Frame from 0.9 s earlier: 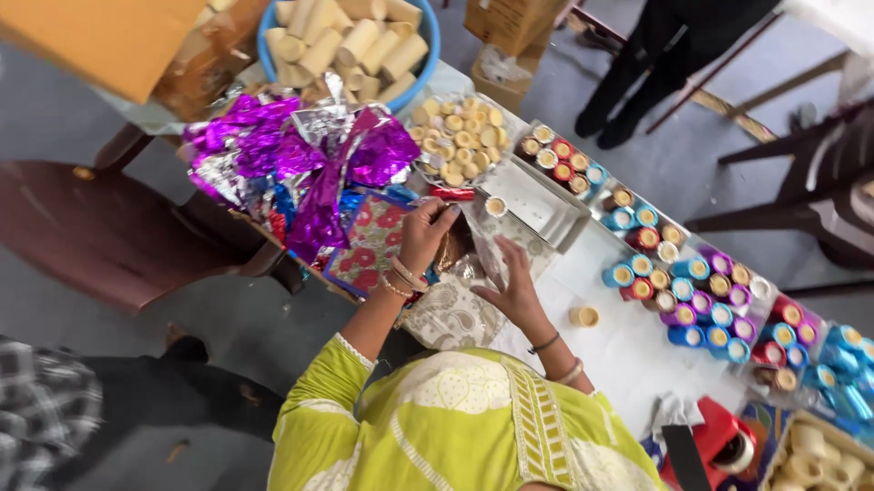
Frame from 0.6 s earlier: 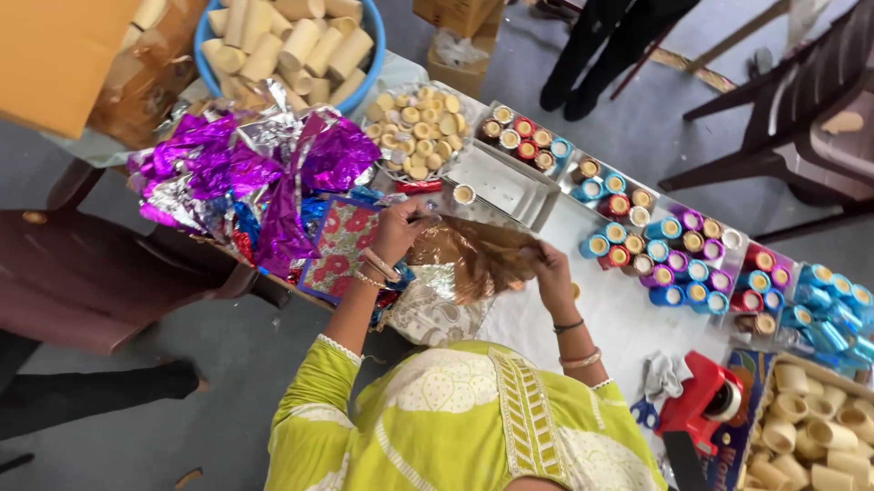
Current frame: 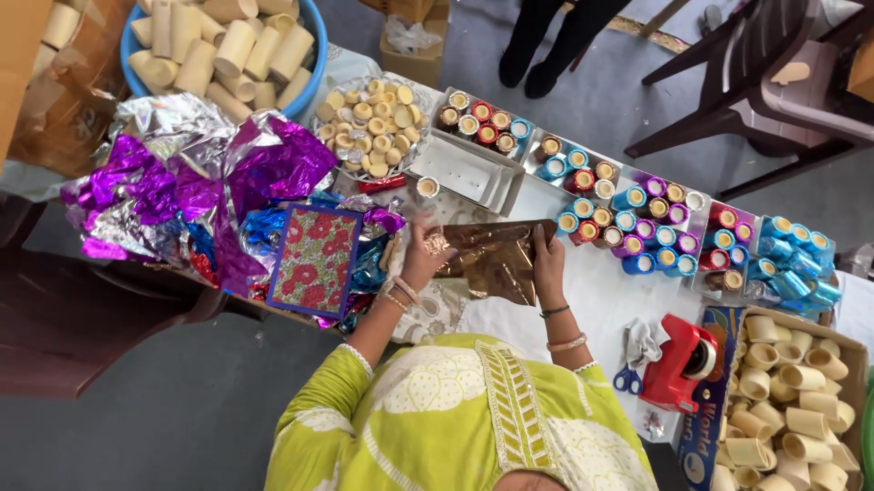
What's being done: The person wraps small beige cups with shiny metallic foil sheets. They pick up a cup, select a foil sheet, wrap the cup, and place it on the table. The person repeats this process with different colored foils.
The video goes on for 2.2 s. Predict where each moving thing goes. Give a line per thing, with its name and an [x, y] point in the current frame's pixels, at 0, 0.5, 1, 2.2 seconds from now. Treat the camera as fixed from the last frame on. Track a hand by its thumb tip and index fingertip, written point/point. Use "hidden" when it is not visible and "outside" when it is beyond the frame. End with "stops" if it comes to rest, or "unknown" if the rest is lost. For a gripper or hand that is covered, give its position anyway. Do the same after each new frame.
copper foil sheet: [492, 255] [497, 262] [483, 279] [474, 239]
left hand: [455, 248]/[432, 213] [448, 257]/[431, 228] [468, 297]/[465, 257] [440, 266]/[442, 245]
right hand: [538, 226]/[530, 242] [546, 236]/[544, 234] [493, 265]/[488, 260] [508, 276]/[511, 252]

